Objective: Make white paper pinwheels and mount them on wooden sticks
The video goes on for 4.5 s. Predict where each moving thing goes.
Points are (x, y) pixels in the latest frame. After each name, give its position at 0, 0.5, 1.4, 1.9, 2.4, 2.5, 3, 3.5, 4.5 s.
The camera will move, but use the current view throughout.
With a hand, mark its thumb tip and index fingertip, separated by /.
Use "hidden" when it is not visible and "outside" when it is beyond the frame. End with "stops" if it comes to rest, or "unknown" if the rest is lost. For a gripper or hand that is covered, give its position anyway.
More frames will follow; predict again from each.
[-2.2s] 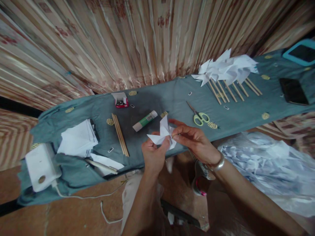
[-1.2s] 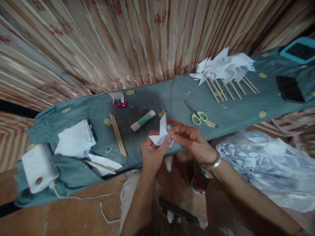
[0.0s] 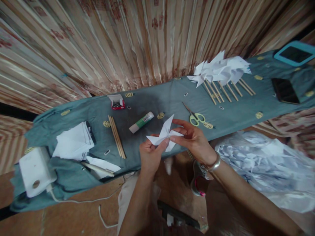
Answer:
right hand: (170, 138)/(171, 122) (169, 137)/(170, 123) (169, 137)/(170, 125) (170, 137)/(171, 126) (169, 137)/(171, 127) (169, 137)/(171, 128) stops

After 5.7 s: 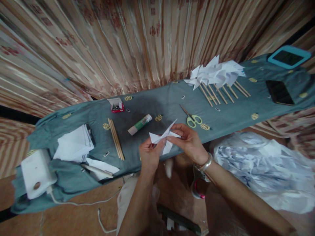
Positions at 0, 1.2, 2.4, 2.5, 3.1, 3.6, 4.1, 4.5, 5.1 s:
white paper pinwheel: (165, 136) (165, 136) (171, 138) (173, 137) (170, 139) (168, 149) (174, 139) (181, 138) (184, 136)
wooden stick: (116, 139) (116, 139) (116, 139) (116, 140) (111, 138) (160, 148) (168, 140) (173, 140) (174, 141)
left hand: (168, 139)/(163, 136) (171, 140)/(166, 137) (114, 135)/(114, 130) (116, 134)/(114, 127) (114, 133)/(116, 129) (168, 138)/(168, 143) (175, 131)/(177, 136) (179, 132)/(183, 134) (181, 139)/(184, 140)
right hand: (166, 139)/(170, 130) (167, 139)/(169, 132) (174, 139)/(176, 132) (175, 139)/(178, 131) (173, 142)/(176, 134) (173, 151)/(172, 144) (181, 138)/(179, 131) (190, 135)/(185, 130) (193, 134)/(189, 127)

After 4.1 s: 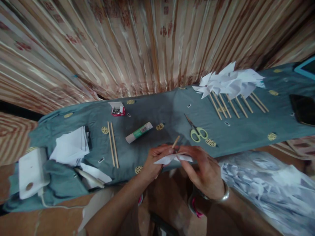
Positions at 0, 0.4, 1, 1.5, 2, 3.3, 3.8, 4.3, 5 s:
white paper pinwheel: (174, 158) (182, 160) (185, 158) (186, 158) (188, 157) (167, 157) stops
wooden stick: (167, 156) (172, 158) (173, 158) (174, 159) (176, 159) (164, 194) (168, 191) (172, 187) (173, 189)
left hand: (175, 149)/(178, 153) (180, 152)/(184, 153) (182, 159)/(185, 159) (179, 162)/(183, 159) (180, 158)/(178, 170) (172, 176)/(173, 172) (174, 182)/(175, 180) (173, 183)/(177, 177) (177, 186)/(178, 177)
right hand: (182, 159)/(180, 151) (192, 159)/(187, 153) (195, 158)/(192, 150) (195, 160)/(193, 150) (196, 157)/(197, 147) (168, 158)/(171, 149) (169, 156)/(170, 150) (170, 156)/(169, 148) (169, 156)/(170, 147)

